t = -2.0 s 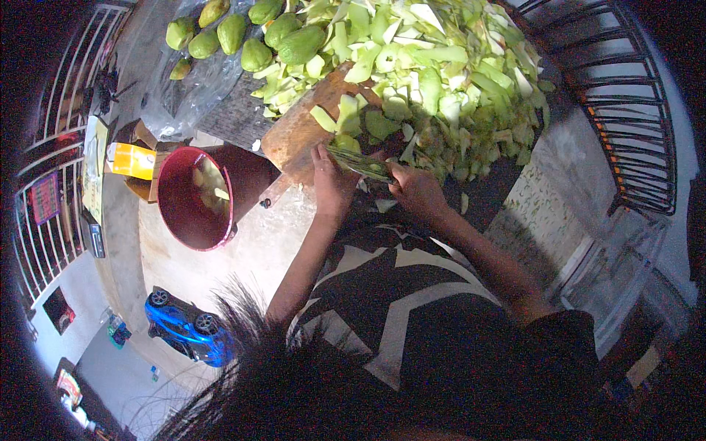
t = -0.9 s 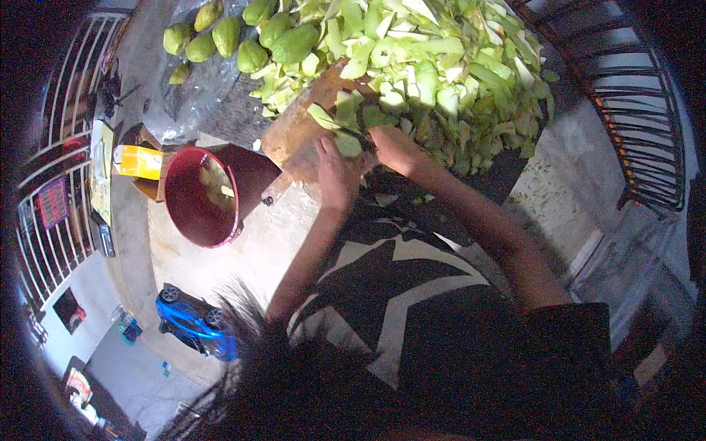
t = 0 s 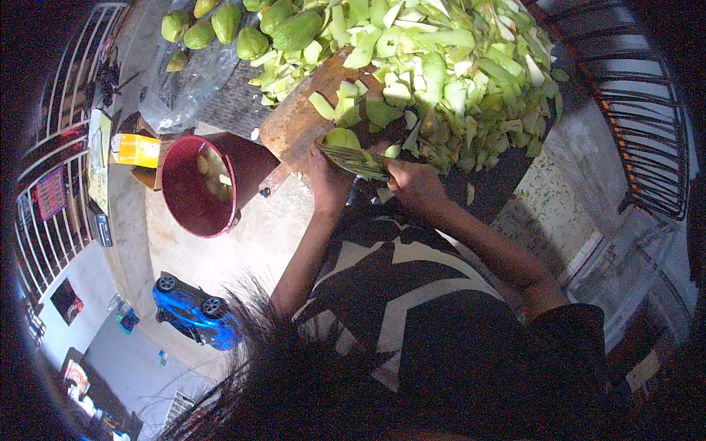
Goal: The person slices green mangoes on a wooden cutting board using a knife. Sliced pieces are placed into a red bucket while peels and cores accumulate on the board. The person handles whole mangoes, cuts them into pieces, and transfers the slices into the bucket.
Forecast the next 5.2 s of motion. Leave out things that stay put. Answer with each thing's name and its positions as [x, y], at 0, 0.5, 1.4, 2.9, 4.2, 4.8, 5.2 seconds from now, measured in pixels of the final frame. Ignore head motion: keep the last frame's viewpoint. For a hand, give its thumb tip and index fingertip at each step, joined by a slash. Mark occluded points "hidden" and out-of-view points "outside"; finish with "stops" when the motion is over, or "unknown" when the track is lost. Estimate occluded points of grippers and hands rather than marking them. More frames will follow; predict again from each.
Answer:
large cleaver knife: [354, 161] [344, 155] [350, 117] [356, 135] [353, 136] [355, 140] [361, 165]
left hand: [359, 160]/[333, 141] [361, 159]/[336, 138] [363, 164]/[330, 137] [366, 160]/[335, 138] [354, 160]/[325, 148] [359, 160]/[333, 145] [359, 161]/[348, 146]
right hand: [390, 181]/[386, 164] [379, 174]/[380, 159] [373, 142]/[381, 138] [380, 149]/[383, 140] [374, 151]/[381, 150] [389, 161]/[396, 151] [399, 174]/[397, 164]

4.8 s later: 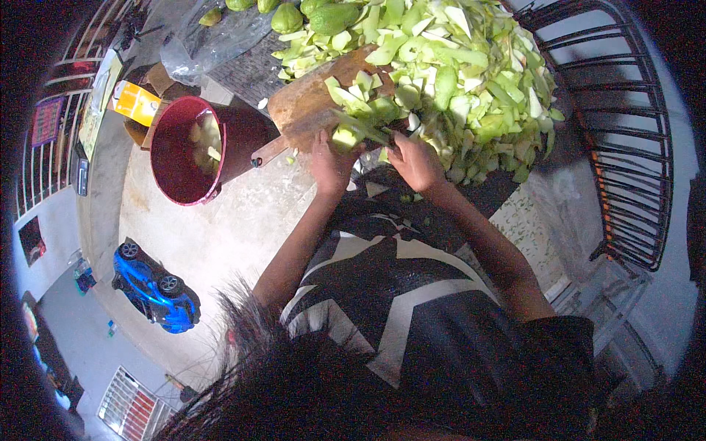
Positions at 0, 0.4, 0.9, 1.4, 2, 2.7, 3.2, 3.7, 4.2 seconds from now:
large cleaver knife: [361, 127] [361, 151] [349, 132] [357, 147] [363, 155] [360, 149] [340, 144] [349, 126] [369, 144]
left hand: [358, 148]/[338, 128] [357, 150]/[350, 134] [351, 153]/[337, 136] [341, 146]/[331, 132] [347, 155]/[330, 133] [348, 157]/[331, 138] [339, 151]/[328, 136] [356, 150]/[339, 137] [354, 153]/[337, 142]
right hand: [388, 153]/[395, 146] [395, 168]/[395, 156] [386, 152]/[386, 139] [388, 169]/[390, 152] [398, 173]/[398, 164] [399, 163]/[401, 154] [381, 157]/[376, 142] [380, 143]/[382, 135] [404, 155]/[408, 144]

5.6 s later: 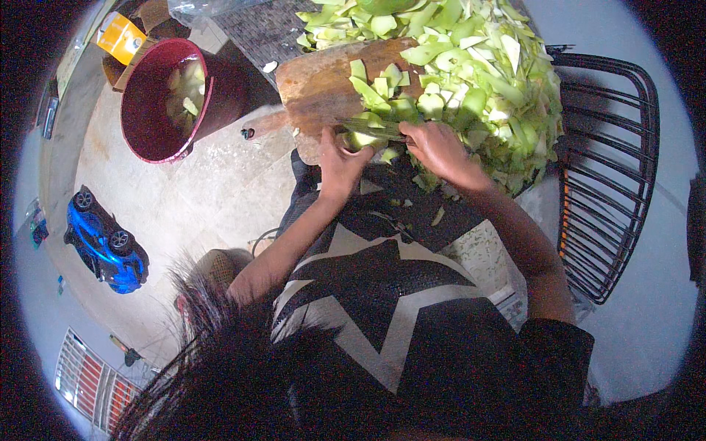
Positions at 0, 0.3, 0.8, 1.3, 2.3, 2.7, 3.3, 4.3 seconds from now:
large cleaver knife: [371, 129] [368, 113] [353, 105] [366, 108] [361, 126] [374, 110] [371, 137] [371, 114]
partly peeled green mango: [364, 131] [367, 134] [348, 134] [352, 126] [361, 127] [360, 128] stops
left hand: [369, 147]/[344, 127] [372, 146]/[344, 125] [355, 151]/[337, 125] [359, 140]/[335, 113] [368, 143]/[343, 112] [366, 145]/[349, 112] [364, 152]/[345, 127] [363, 150]/[347, 116]
right hand: [411, 146]/[407, 131] [400, 132]/[400, 126] [377, 126]/[381, 125] [391, 134]/[399, 133] [394, 149]/[398, 140] [389, 130]/[396, 127] [400, 163]/[405, 154] [390, 135]/[395, 133]

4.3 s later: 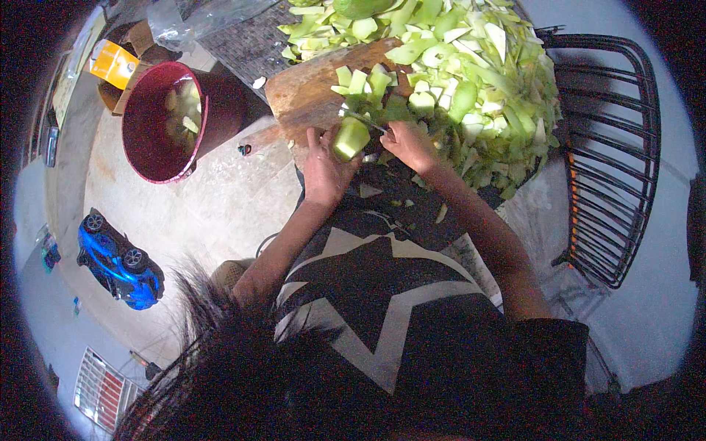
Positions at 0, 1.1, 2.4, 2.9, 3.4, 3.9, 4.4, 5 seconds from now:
large cleaver knife: [363, 119] [361, 126] [377, 139] [369, 125] [372, 116] [364, 130] [363, 139] [349, 131]
partly peeled green mango: [350, 139] [346, 138] [349, 144] [349, 143] [328, 138] [331, 130] stops
left hand: [358, 156]/[338, 124] [355, 154]/[332, 126] [348, 164]/[334, 135] [351, 161]/[338, 129] [331, 147]/[329, 138] [342, 149]/[313, 117] stops
right hand: [384, 138]/[388, 135] [387, 143]/[391, 137] [394, 164]/[402, 161] [387, 151]/[398, 149] [390, 147]/[399, 144] [375, 152]/[385, 159] [371, 166]/[383, 169] [365, 159]/[373, 159]

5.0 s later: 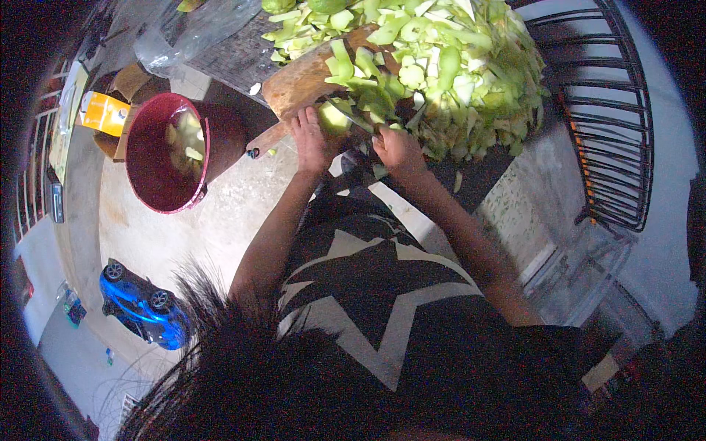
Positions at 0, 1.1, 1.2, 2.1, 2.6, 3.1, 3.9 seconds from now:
large cleaver knife: [351, 116] [380, 95] [376, 102] [385, 107] [360, 124] [346, 126] [354, 131]
partly peeled green mango: [334, 117] [333, 106] [330, 107] [336, 116] [335, 113] [324, 115] [330, 140]
left hand: [344, 134]/[316, 108] [344, 121]/[317, 90] [343, 122]/[316, 91] [350, 126]/[333, 100] [360, 133]/[331, 94] [341, 137]/[323, 107] [309, 135]/[337, 114]
right hand: [372, 139]/[380, 137] [392, 126]/[403, 124] [389, 130]/[400, 127] [397, 140]/[406, 138] [406, 148]/[410, 135] [393, 143]/[395, 134] [413, 150]/[418, 143]

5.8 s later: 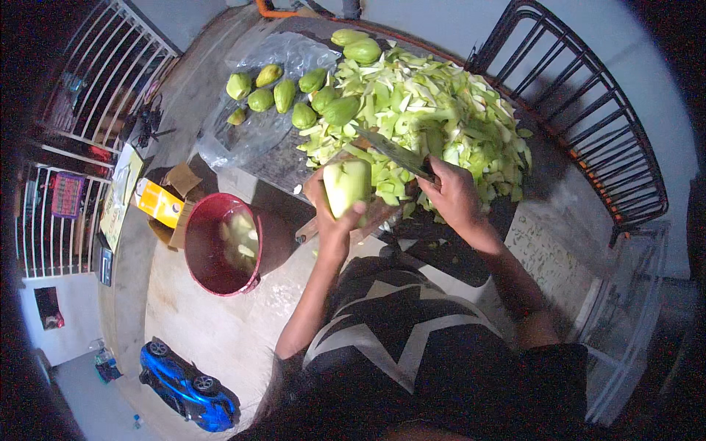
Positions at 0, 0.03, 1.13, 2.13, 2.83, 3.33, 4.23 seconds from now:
large cleaver knife: [393, 152] [395, 151] [396, 174] [384, 206] [398, 149] [404, 161] [399, 188]
partly peeled green mango: [347, 190] [348, 190] [353, 198] [359, 190] [348, 191] [350, 190] [363, 201]
left hand: [356, 199]/[338, 174] [347, 196]/[343, 176] [333, 182]/[351, 171] [327, 170]/[356, 166] [321, 170]/[350, 162] [318, 177]/[352, 167] [387, 218]/[351, 177]
right hand: [420, 172]/[430, 169] [419, 173]/[430, 171] [407, 199]/[420, 200] [421, 224]/[419, 212] [429, 179]/[434, 168] [414, 192]/[421, 187] [423, 221]/[427, 203]

